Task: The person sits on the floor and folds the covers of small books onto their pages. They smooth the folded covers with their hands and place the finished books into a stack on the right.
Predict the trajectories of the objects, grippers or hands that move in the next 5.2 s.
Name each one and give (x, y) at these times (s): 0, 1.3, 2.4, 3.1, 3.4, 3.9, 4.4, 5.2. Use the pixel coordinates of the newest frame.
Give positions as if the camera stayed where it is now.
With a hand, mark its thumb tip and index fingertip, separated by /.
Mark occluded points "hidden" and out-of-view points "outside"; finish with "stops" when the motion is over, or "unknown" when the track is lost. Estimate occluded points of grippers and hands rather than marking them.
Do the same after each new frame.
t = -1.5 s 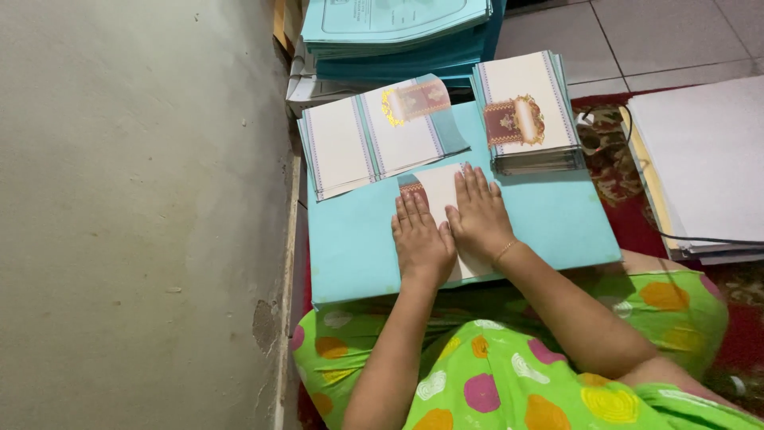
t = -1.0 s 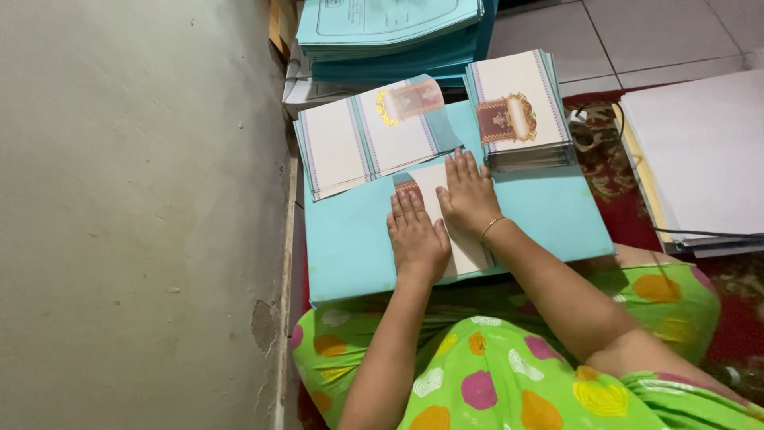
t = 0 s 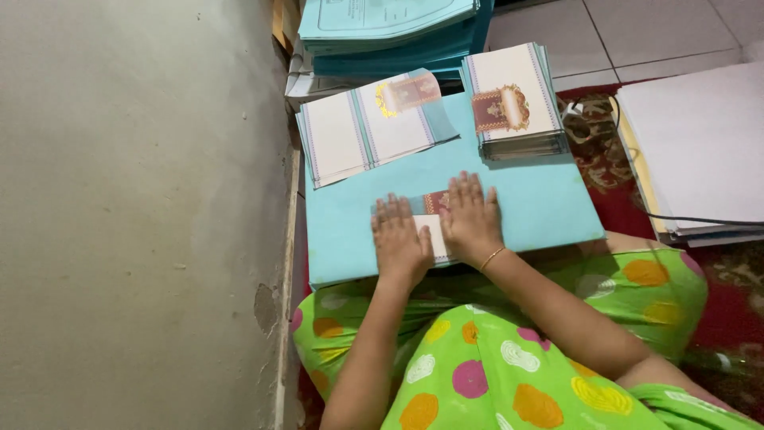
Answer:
cream and teal booklet cover with gold and maroon emblem: (434, 229) (434, 229) (444, 231) (429, 224) (450, 219) (443, 228) stops
left hand: (425, 226)/(403, 200) (417, 227)/(401, 199) (386, 259)/(371, 233) (425, 224)/(401, 201) (403, 229)/(377, 205) (432, 225)/(413, 198) stops
right hand: (442, 209)/(450, 182) (456, 213)/(459, 184) (495, 224)/(499, 206) (458, 211)/(464, 182) (460, 215)/(459, 186) (435, 230)/(429, 203) (463, 210)/(463, 183) (462, 209)/(465, 181)

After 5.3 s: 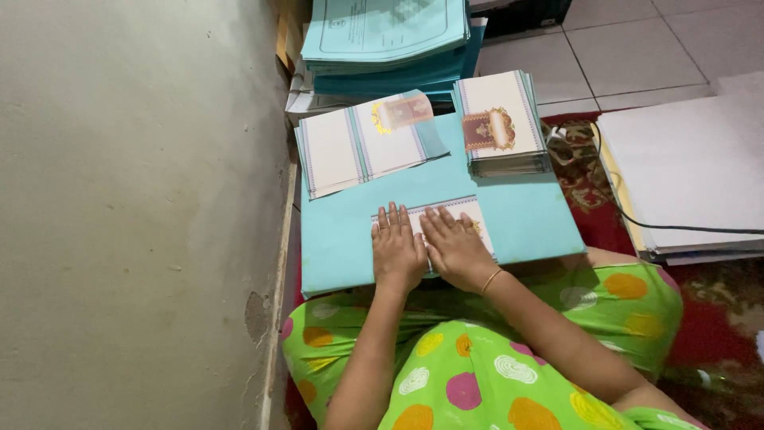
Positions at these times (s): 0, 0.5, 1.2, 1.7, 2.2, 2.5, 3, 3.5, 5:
cream and teal booklet cover with gold and maroon emblem: (432, 239) (432, 239) (432, 239) (414, 234) (411, 220) (489, 116) stops
cream and teal booklet cover with gold and maroon emblem: (371, 142) (371, 142) (371, 142) (371, 142) (371, 142) (371, 142) (371, 142) (371, 142) (371, 190)
left hand: (420, 236)/(403, 209) (443, 244)/(428, 217) (459, 259)/(446, 224) (375, 288)/(377, 303) (410, 276)/(409, 277) (451, 168)/(443, 151) (471, 144)/(461, 137) (368, 171)/(356, 146) (381, 266)/(361, 245)
right hand: (427, 249)/(420, 221) (451, 227)/(450, 201) (458, 232)/(450, 207) (439, 239)/(450, 210) (457, 256)/(458, 217) (506, 172)/(534, 147) (511, 145)/(535, 122) (466, 168)/(466, 151) (418, 220)/(413, 192)

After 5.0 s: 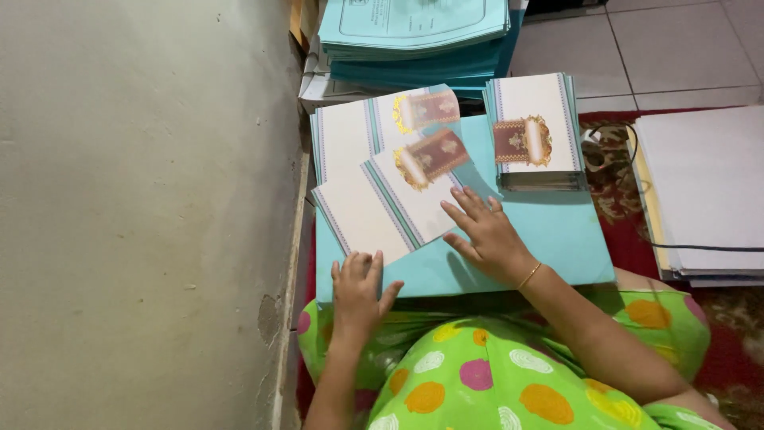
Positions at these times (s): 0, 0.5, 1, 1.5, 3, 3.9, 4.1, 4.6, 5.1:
cream and teal booklet cover with gold and maroon emblem: (395, 202) (414, 246) (415, 253) (415, 255) (417, 246) stops
left hand: (402, 281)/(381, 255) (438, 254)/(407, 222) (435, 239)/(406, 211) (436, 239)/(407, 212) (451, 323)/(466, 285) (424, 237)/(404, 202) (461, 324)/(477, 283) (466, 324)/(475, 276) (453, 298)/(450, 249)
right hand: (444, 237)/(440, 205) (445, 260)/(455, 224) (434, 217)/(450, 182) (446, 236)/(459, 200) (447, 222)/(454, 188) stops

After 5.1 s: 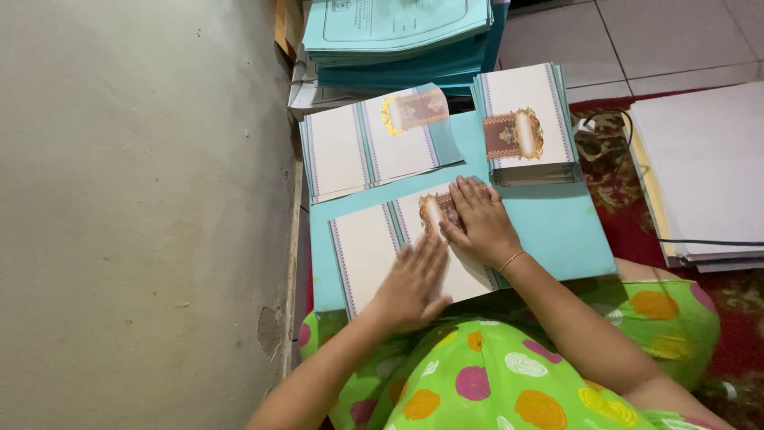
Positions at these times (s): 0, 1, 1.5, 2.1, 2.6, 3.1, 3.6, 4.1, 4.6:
left hand: (453, 300)/(447, 251) (431, 240)/(401, 213) (431, 239)/(402, 212) (431, 239)/(401, 211) (433, 238)/(403, 211) (460, 333)/(477, 295) (461, 337)/(466, 276) (470, 322)/(461, 264) (465, 301)/(445, 247)
right hand: (441, 223)/(450, 188) (446, 254)/(457, 214) (459, 285)/(472, 239) (445, 272)/(465, 227) (463, 300)/(476, 249) (437, 215)/(455, 181) stops

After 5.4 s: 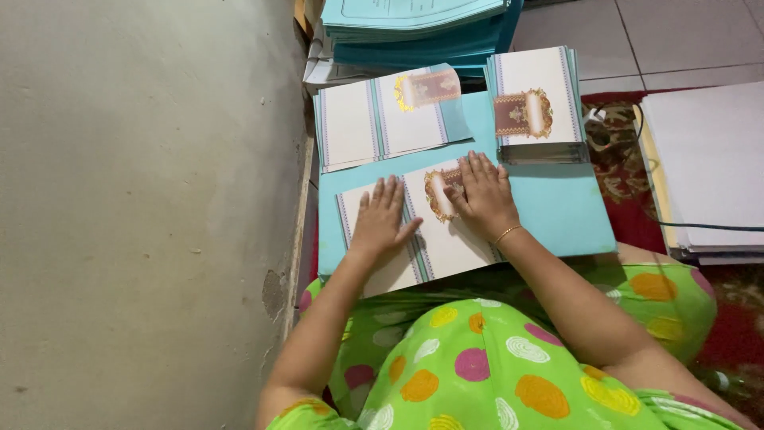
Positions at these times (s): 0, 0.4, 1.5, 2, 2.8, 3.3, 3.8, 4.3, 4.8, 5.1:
cream and teal booklet cover with gold and maroon emblem: (419, 227) (419, 227) (450, 216) stops
left hand: (424, 218)/(403, 185) (423, 296)/(390, 241) (407, 197)/(380, 174) (476, 257)/(451, 221) (441, 188)/(414, 167) (454, 215)/(429, 185) (465, 238)/(440, 200) (470, 246)/(449, 211) (468, 239)/(445, 203) (444, 181)/(418, 156)
right hand: (445, 188)/(459, 161) (445, 188)/(460, 160) (449, 198)/(443, 168) (450, 190)/(444, 169) (451, 191)/(444, 168) (451, 190)/(446, 167) stops

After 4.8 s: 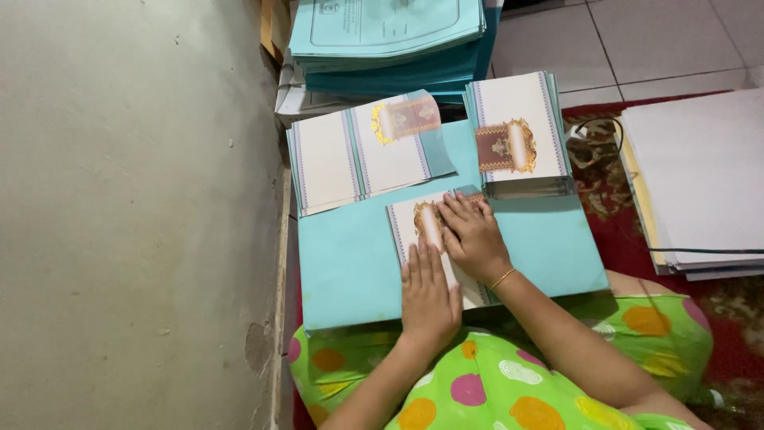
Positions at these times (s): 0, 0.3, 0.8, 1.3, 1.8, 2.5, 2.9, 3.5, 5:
left hand: (460, 286)/(434, 248) (431, 222)/(402, 195) (476, 323)/(454, 260) (448, 314)/(435, 275) (423, 341)/(389, 261) (454, 250)/(410, 209) (462, 278)/(413, 229) (462, 278)/(413, 230) (461, 265)/(411, 218)
right hand: (442, 230)/(436, 205) (444, 229)/(438, 204) (452, 225)/(441, 202) (502, 259)/(491, 233) (477, 251)/(472, 219) (432, 259)/(419, 234) stops

